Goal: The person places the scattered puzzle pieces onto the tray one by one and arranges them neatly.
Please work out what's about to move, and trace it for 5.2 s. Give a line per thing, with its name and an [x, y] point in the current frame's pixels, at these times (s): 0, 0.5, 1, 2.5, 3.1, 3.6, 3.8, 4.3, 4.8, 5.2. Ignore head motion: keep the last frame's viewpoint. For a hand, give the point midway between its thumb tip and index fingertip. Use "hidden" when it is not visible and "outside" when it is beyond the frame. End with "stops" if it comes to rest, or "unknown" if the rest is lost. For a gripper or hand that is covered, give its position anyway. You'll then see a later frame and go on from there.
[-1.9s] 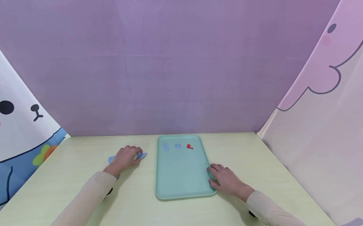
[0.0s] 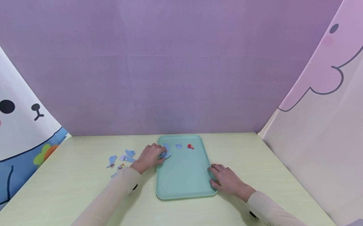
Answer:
left hand: [164, 157] [164, 156] [165, 156] [132, 153] stops

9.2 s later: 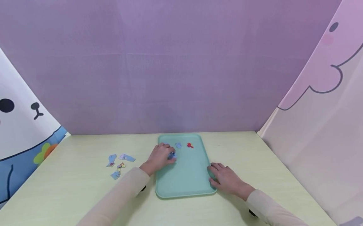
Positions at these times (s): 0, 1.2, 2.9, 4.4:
blue puzzle piece with dark spot: [172, 155] [181, 152] stops
left hand: [174, 157] [183, 154] [183, 154] [168, 154]

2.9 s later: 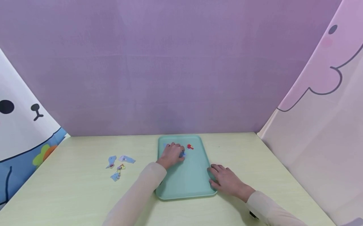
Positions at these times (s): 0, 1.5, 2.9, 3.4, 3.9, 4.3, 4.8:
left hand: [183, 155] [168, 155] [129, 161] stops

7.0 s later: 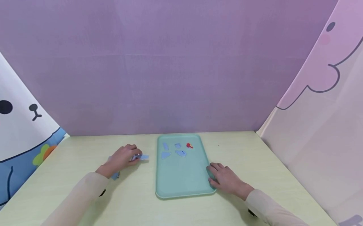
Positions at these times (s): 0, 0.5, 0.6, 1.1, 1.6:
long blue and pink puzzle piece: [141, 157] [152, 159] [153, 159] [162, 159] [171, 159]
left hand: [139, 158] [149, 160] [151, 160] [160, 160] [169, 160]

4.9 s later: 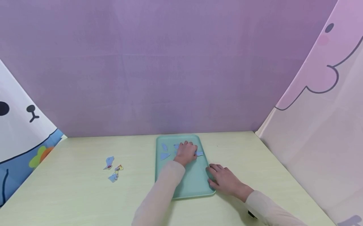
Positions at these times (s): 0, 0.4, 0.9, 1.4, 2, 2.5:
left hand: [194, 155] [194, 154] [193, 154] [192, 153] [190, 152] [182, 155]

